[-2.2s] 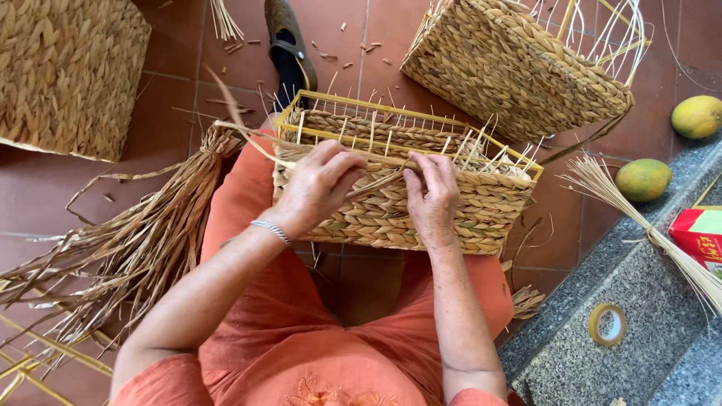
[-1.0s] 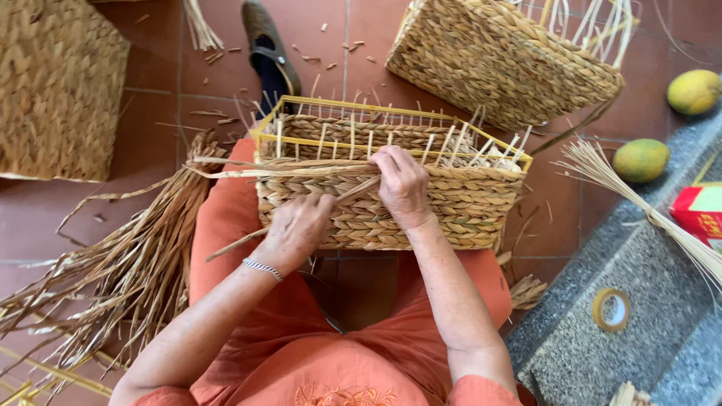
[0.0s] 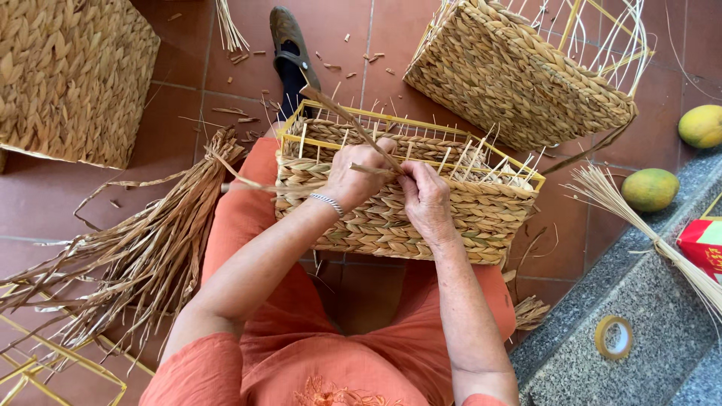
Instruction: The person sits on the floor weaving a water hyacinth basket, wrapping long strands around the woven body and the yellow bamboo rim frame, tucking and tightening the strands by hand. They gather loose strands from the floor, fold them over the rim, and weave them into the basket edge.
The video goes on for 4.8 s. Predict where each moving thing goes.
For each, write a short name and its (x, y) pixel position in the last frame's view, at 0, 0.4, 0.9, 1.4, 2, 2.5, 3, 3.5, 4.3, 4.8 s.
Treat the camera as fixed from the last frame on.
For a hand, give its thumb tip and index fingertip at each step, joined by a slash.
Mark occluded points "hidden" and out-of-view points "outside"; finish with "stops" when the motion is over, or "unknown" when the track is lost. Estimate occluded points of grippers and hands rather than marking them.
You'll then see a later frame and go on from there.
partly woven basket with yellow frame: (404, 192) (403, 192) (405, 193) (409, 195) (410, 192) (410, 194) (408, 194) (412, 195) (370, 157) (354, 139)
left hand: (388, 161)/(388, 148) (375, 208)/(384, 199) (322, 189)/(329, 178) (328, 209)/(326, 188) (318, 172)/(322, 163) (367, 165)/(370, 143) (368, 204)/(372, 196) (320, 188)/(327, 176) (352, 163)/(357, 147) (370, 145)/(367, 136)
right hand: (401, 174)/(402, 168) (388, 175)/(391, 162) (390, 166)/(397, 169) (390, 161)/(397, 157) (377, 178)/(376, 167) (390, 172)/(391, 164) (375, 171)/(377, 160) (377, 161)/(381, 165) (385, 155)/(381, 134) (375, 131)/(372, 119)

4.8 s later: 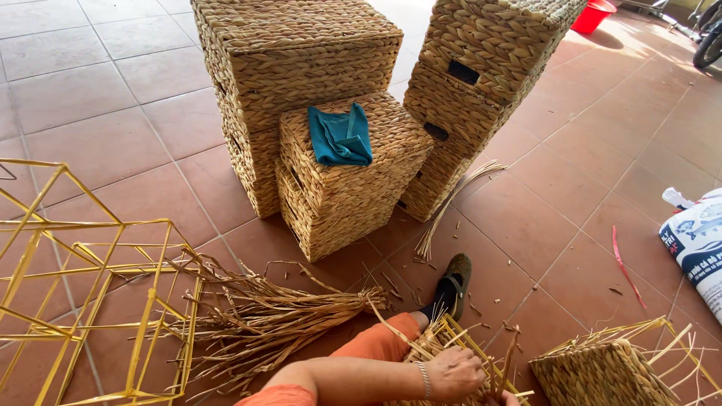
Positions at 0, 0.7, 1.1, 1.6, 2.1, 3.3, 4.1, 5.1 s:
partly woven basket with yellow frame: (457, 372) (455, 381) outside outside outside outside stops
bundle of dried water hyacinth strands: (282, 316) (282, 316) (282, 316) (282, 316) (276, 312) (276, 324) (298, 332) (305, 359)
short binding strand: hidden hidden hidden hidden (359, 305) (353, 315) (362, 326) (357, 331)
left hand: (469, 389)/(471, 380) outside/(488, 394) (448, 372)/(455, 361) (391, 319)/(384, 313) (342, 306)/(343, 307) (337, 333)/(334, 307) (350, 324)/(337, 317) (358, 309)/(354, 306)
right hand: (477, 382)/(479, 370) (486, 395)/(485, 383) (485, 391)/(489, 390) (471, 390)/(480, 390) outside outside (363, 345)/(371, 327) (361, 347)/(364, 330)

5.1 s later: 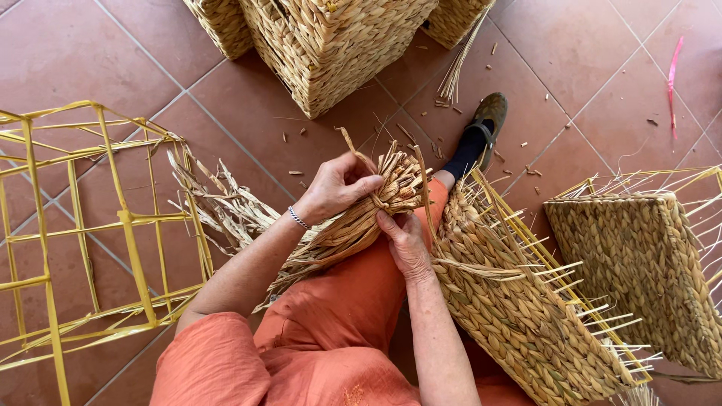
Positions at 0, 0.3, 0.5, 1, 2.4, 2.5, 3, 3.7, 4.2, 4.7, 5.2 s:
bundle of dried water hyacinth strands: (327, 235) (327, 235) (328, 238) (323, 235) (323, 240) (323, 239) (319, 235) (323, 232) (326, 237) (316, 230) (308, 229)
short binding strand: (377, 198) (375, 196) (377, 198) (372, 198) (366, 191) (367, 191) (365, 183) (362, 188) (354, 183) (355, 184) (361, 185)
left hand: (377, 178)/(371, 172) (370, 175)/(355, 174) (369, 183)/(371, 170) (364, 171)/(362, 162) (363, 188)/(360, 183) (359, 189)/(361, 180) (354, 210)/(360, 173) (325, 168)/(332, 155) (357, 230)/(361, 215) (361, 226)/(344, 206) (356, 223)/(340, 199)
right hand: (383, 214)/(382, 193) (383, 212)/(382, 196) (384, 213)/(382, 196) (378, 212)/(377, 194) (364, 207)/(380, 186) (363, 205)/(378, 184) (365, 200)/(376, 182) (362, 201)/(370, 184) (363, 196)/(370, 192) (368, 194)/(371, 184) (373, 195)/(377, 197)

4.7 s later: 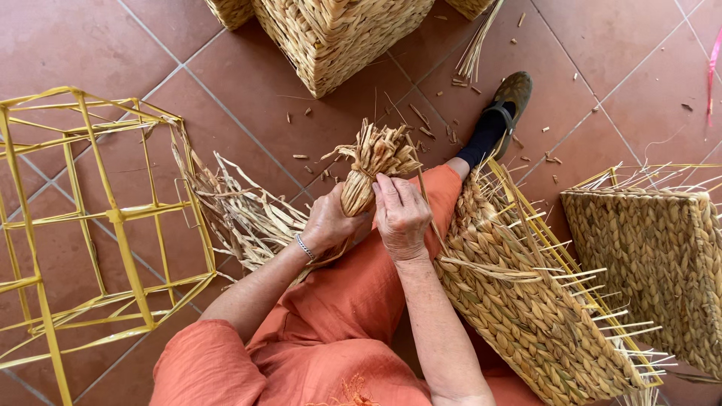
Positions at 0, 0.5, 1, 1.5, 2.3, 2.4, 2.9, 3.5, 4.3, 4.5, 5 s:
bundle of dried water hyacinth strands: (322, 220) (313, 218) (313, 219) (299, 223) (314, 188) stops
short binding strand: (363, 173) (369, 173) (367, 169) (398, 143) (426, 158) (426, 160) (411, 158) (414, 148) stops
long water hyacinth strand: hidden hidden hidden hidden hidden (319, 155) (319, 163) (381, 199) (421, 176) (424, 174) (405, 171)
left hand: (368, 213)/(351, 192) (363, 210)/(347, 184) (347, 206)/(349, 184) (330, 211)/(329, 188) (331, 173)/(315, 158) (327, 165)/(320, 157) (335, 163)/(344, 163) (355, 190)/(364, 174) (491, 241)/(497, 238) (484, 249)/(497, 249) (480, 253)/(495, 249)
right hand: (376, 183)/(380, 173) (382, 183)/(386, 186) (412, 172)/(413, 177) (467, 148)/(462, 148) (427, 175)/(435, 178) (428, 177)/(436, 180) (397, 177)/(409, 162) (439, 222)/(443, 222) (499, 252)/(511, 255) (498, 262)/(506, 266) (500, 245)/(510, 247)

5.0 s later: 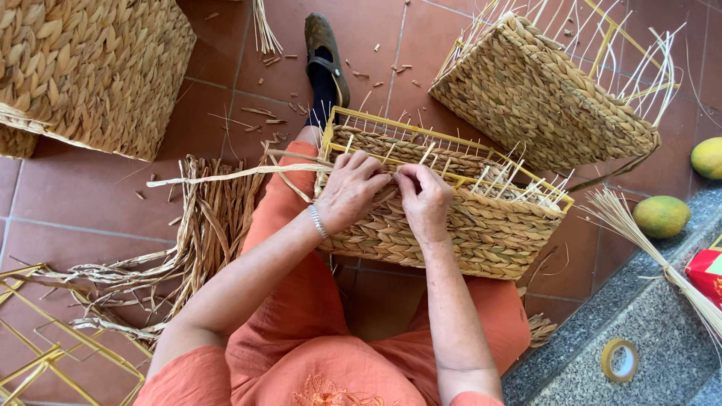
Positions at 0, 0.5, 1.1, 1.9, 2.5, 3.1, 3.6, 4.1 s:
long water hyacinth strand: (265, 170) (273, 168) (275, 167) (269, 186) (250, 192) (257, 218) (261, 152) (231, 202)
left hand: (382, 193)/(389, 181) (333, 203)/(336, 195) (368, 217)/(384, 194) (355, 198)/(368, 180) (326, 173)/(326, 163) (341, 197)/(339, 193) (353, 212)/(367, 195) (368, 166)/(365, 164)
right hand: (397, 173)/(403, 170) (393, 184)/(387, 170) (392, 177)/(394, 168) (383, 175)/(381, 169) (382, 165)/(391, 161) (383, 176)/(374, 164) (376, 174)/(376, 164) (385, 174)/(383, 165)

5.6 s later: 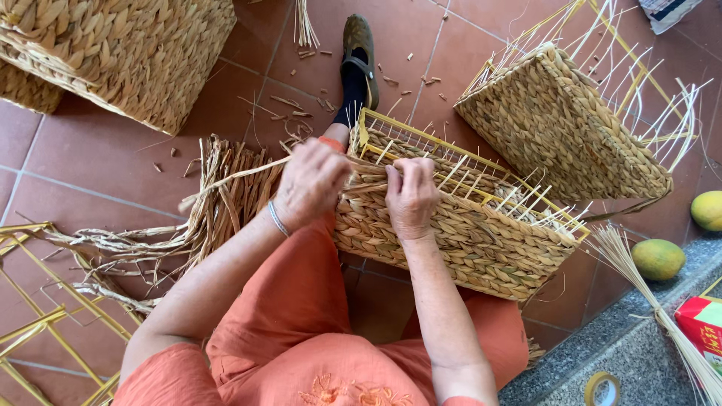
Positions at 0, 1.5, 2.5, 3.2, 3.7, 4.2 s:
long water hyacinth strand: (254, 170) (257, 188) (308, 219) (308, 214) (313, 212) (237, 204)
long water hyacinth strand: hidden hidden hidden (224, 162) (228, 187) (234, 232)
left hand: (350, 174)/(342, 168) (365, 195)/(376, 183) (242, 171)/(229, 163) (234, 158)/(232, 151) (295, 161)/(299, 152) (335, 197)/(337, 190)
right hand: (390, 160)/(395, 162) (385, 169)/(385, 163) (415, 170)/(421, 176) (415, 166)/(420, 171) (410, 170)/(425, 156) (358, 204)/(362, 187)

